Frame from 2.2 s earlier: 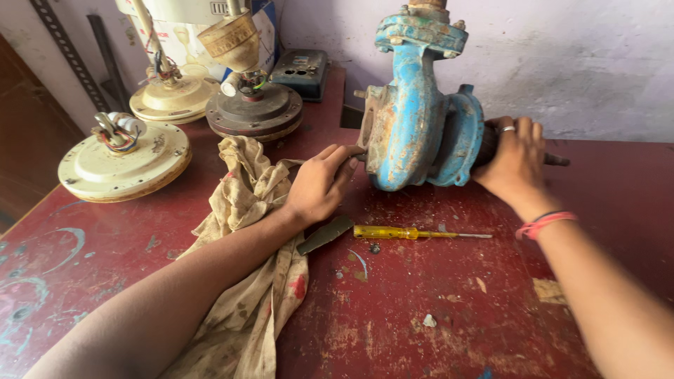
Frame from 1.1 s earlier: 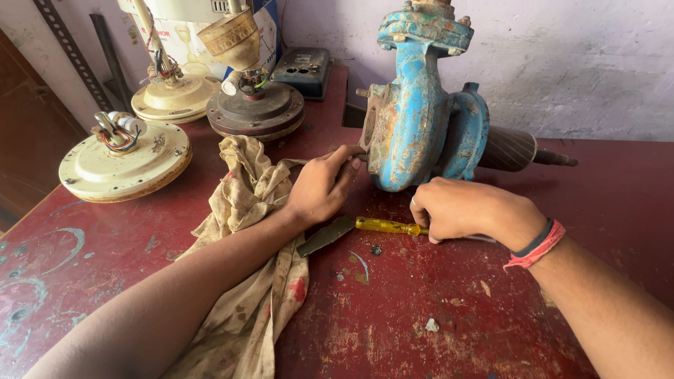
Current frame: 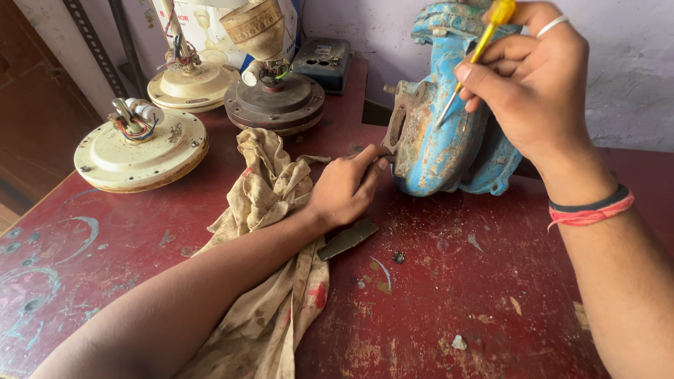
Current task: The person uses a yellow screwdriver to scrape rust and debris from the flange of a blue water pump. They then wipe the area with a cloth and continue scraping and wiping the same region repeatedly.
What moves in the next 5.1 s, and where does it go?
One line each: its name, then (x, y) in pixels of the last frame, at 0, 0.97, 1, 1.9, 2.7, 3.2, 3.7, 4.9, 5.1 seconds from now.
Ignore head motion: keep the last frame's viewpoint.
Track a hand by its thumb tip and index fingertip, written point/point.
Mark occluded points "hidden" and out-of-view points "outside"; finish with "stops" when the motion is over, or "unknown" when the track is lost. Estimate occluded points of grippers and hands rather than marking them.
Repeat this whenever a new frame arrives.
yellow screwdriver: (484, 42) (478, 56) (470, 61) (457, 51) (463, 44) (440, 39) (438, 47) (421, 57) (428, 50)
right hand: (470, 72)/(488, 36) (434, 91)/(441, 75) (434, 88)/(442, 71) (425, 88)/(443, 85) (436, 82)/(451, 81) (420, 85)/(438, 78) (421, 86)/(438, 79) (409, 91)/(426, 92) (411, 86)/(429, 83)

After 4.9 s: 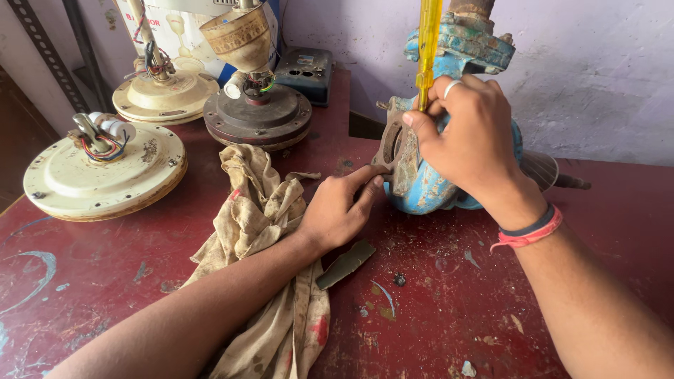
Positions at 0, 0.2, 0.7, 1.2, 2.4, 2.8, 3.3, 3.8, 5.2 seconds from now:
yellow screwdriver: (425, 78) (434, 72) (435, 69) (431, 70) (467, 47) (461, 47) (439, 62) (430, 70) (417, 75)
left hand: (380, 180)/(387, 170) (380, 179)/(386, 170) (381, 179)/(388, 168) (381, 179)/(390, 169) (379, 179)/(388, 168) (381, 178)/(389, 168) (379, 179)/(389, 168) (381, 178)/(389, 168) (375, 166)/(373, 144)
right hand: (411, 110)/(429, 112) (415, 107)/(433, 104) (419, 105)/(434, 106) (416, 108)/(433, 110) (428, 88)/(439, 88) (436, 85)/(448, 80) (425, 93)/(434, 91) (409, 104)/(426, 105) (402, 111)/(407, 104)

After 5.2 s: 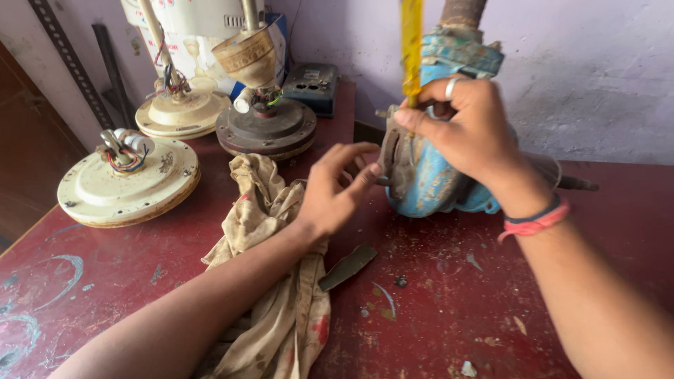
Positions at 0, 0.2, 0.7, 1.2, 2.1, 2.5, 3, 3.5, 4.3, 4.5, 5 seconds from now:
yellow screwdriver: (412, 84) (394, 104) (362, 68) (380, 80) (370, 86) (372, 85) (383, 90) (376, 89) (376, 86) (364, 74) (369, 84)
left hand: (376, 171)/(374, 150) (372, 149)/(367, 123) (382, 86)/(389, 89) (399, 109)/(398, 118) (393, 111)/(395, 112) (395, 111)/(396, 114) (400, 120)/(401, 117) (397, 119)/(399, 117) (398, 112)/(398, 113) (398, 110)/(397, 108) (391, 106)/(392, 109)
right hand: (399, 118)/(404, 111) (383, 137)/(391, 126) (428, 89)/(424, 95) (455, 76)/(451, 86) stops

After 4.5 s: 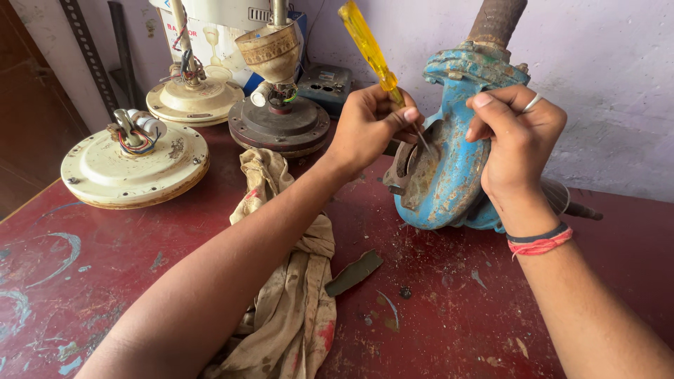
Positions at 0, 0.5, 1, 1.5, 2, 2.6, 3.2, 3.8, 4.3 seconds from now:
yellow screwdriver: (389, 82) (393, 92) (401, 97) (391, 90) (404, 98) (402, 96) (403, 102) (407, 101) (393, 91)
left hand: (419, 121)/(419, 120) (413, 117)/(413, 119) (420, 125)/(421, 124) (418, 122)/(417, 123) (421, 127)/(420, 126) (422, 136)/(421, 133) (421, 131)/(420, 130) (425, 135)/(423, 133) (421, 128)/(420, 127)

